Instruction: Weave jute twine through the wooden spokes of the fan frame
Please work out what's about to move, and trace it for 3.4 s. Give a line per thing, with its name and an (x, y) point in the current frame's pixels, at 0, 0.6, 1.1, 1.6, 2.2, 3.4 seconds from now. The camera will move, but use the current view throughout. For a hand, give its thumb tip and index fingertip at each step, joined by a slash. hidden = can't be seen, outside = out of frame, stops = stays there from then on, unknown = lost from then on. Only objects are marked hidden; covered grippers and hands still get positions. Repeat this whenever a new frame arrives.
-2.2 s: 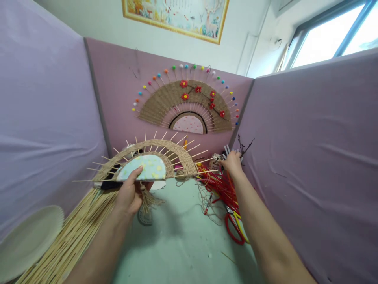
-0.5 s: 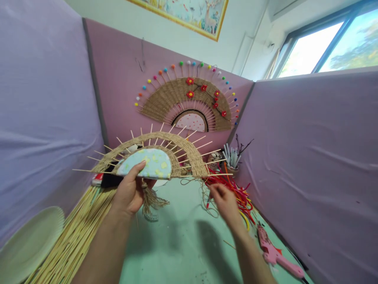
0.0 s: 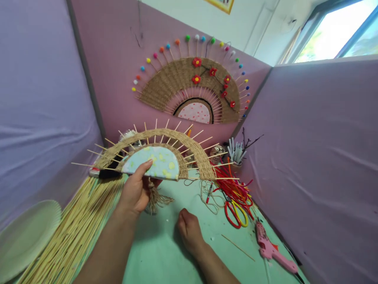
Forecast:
woven fan frame with wooden spokes: (156, 154) (152, 155) (178, 161) (177, 158) (180, 159) (156, 149)
left hand: (153, 162)/(153, 158) (152, 163)/(151, 157) (171, 172)/(174, 166) (168, 170)/(171, 161) (173, 171)/(172, 161) (147, 155)/(145, 152)
right hand: (180, 216)/(182, 225) (172, 214)/(170, 221) (174, 218)/(164, 214) (172, 221)/(169, 223) (179, 219)/(179, 225) (211, 170)/(206, 161)

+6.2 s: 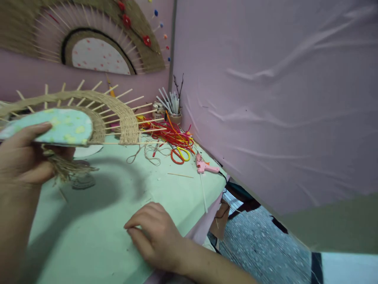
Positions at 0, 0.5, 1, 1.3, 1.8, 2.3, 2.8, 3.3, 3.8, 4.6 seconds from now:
woven fan frame with wooden spokes: (68, 118) (90, 157) (104, 181) (106, 180) (106, 182) (108, 181) (109, 185) (107, 185) (106, 182) (105, 180)
bundle of red and yellow pipe cleaners: (171, 136) (171, 136) (167, 134) (165, 133) (162, 134) (167, 137) stops
left hand: (53, 128)/(66, 125) (86, 168)/(86, 160) (94, 187)/(95, 184) (96, 187)/(98, 183) (98, 187)/(100, 182) (98, 189)/(100, 184) (96, 190)/(100, 186) (96, 189)/(102, 184) stops
right hand: (128, 231)/(124, 232) (191, 147)/(188, 157) unknown

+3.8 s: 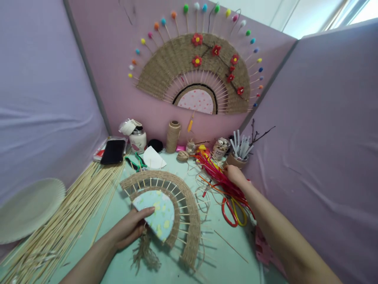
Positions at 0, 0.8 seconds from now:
right hand: (225, 171)/(225, 173) (236, 171)/(236, 171)

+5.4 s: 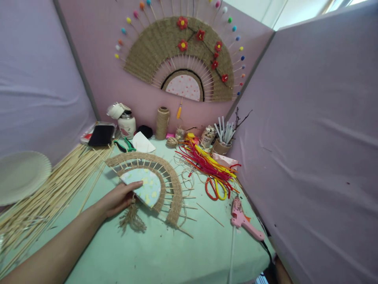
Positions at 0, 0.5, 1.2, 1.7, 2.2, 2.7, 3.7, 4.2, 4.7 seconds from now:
woven fan frame with wooden spokes: (150, 182) (149, 181) (139, 170) (131, 163) (130, 164) (136, 167) (138, 170) (137, 165) (135, 167)
jute twine strand: (188, 181) (188, 181) (188, 181) (179, 182) (167, 185) (177, 188) (172, 199) (166, 186) (170, 190)
left hand: (145, 184)/(146, 180) (143, 184)/(146, 180) (126, 174)/(131, 170) (118, 168)/(123, 163) (119, 168)/(125, 160) (122, 171)/(126, 165) (123, 171)/(129, 166) (124, 171)/(130, 163) (120, 171)/(125, 167)

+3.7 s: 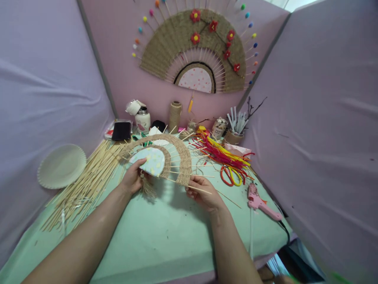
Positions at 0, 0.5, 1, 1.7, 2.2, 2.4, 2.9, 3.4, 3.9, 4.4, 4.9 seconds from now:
woven fan frame with wooden spokes: (159, 158) (158, 153) (156, 156) (158, 158) (156, 158) (155, 157) (153, 159) (153, 164) (154, 165) (156, 165) (166, 181)
jute twine strand: (190, 185) (184, 173) (188, 176) (190, 176) (194, 180) (194, 179) (197, 171) (203, 172) (203, 172) (205, 173) (201, 167)
left hand: (147, 159)/(151, 155) (148, 159)/(152, 152) (144, 159)/(147, 156) (144, 161)/(149, 155) (142, 160)/(148, 155) (142, 159)/(146, 156) (140, 161)/(146, 155) (138, 162)/(144, 157) (138, 164)/(146, 160) (140, 164)/(147, 158) (150, 175)/(160, 169)
right hand: (187, 180)/(189, 185) (192, 176)/(189, 176) (186, 177)/(187, 176) (186, 171)/(187, 175) (196, 169)/(201, 178) (198, 169)/(200, 176) (205, 167)/(206, 170) (210, 167)/(212, 170) (221, 163)/(222, 166) (235, 164)/(234, 167) (203, 165)/(204, 170)

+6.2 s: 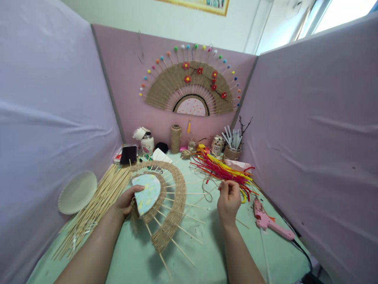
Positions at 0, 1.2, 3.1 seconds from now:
woven fan frame with wooden spokes: (161, 193) (165, 201) (158, 202)
jute twine strand: (207, 189) (205, 185) (190, 175)
left hand: (145, 189)/(153, 184) (147, 194)/(157, 190) (139, 195)/(149, 195)
right hand: (224, 180)/(223, 184) (212, 180)/(213, 184) (193, 173)/(192, 176)

